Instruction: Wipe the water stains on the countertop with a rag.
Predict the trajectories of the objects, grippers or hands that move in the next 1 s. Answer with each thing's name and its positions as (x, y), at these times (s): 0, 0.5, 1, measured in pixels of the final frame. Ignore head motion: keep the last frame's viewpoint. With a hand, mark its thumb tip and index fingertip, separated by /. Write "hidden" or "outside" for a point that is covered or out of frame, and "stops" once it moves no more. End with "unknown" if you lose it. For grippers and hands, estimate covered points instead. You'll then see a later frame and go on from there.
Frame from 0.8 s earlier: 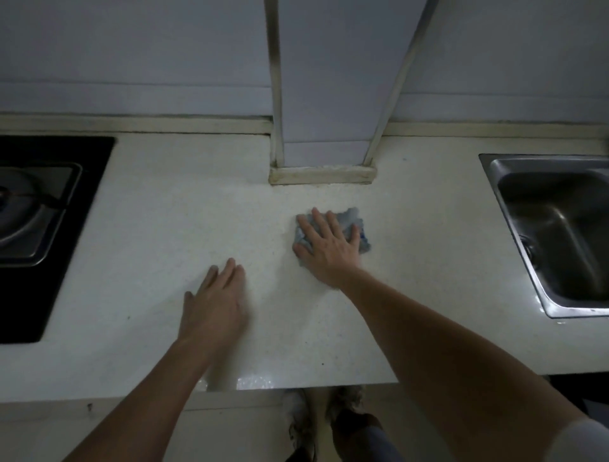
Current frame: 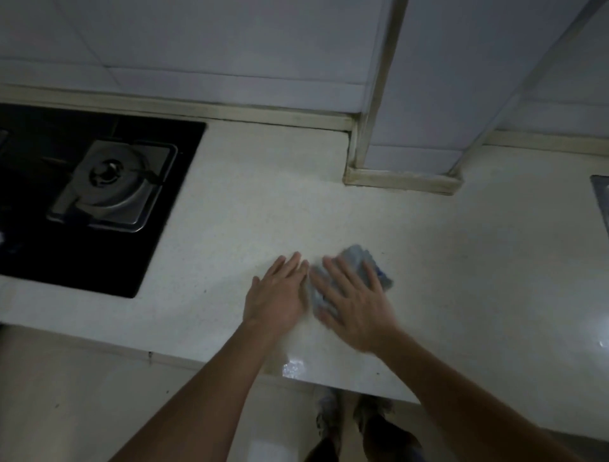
blue-gray rag: (348, 280) (441, 318) (523, 197)
left hand: (303, 289)/(306, 256) (364, 260)/(374, 229) (407, 239)/(406, 215)
right hand: (317, 308)/(316, 270) (412, 346)/(404, 307) (487, 199)/(498, 174)

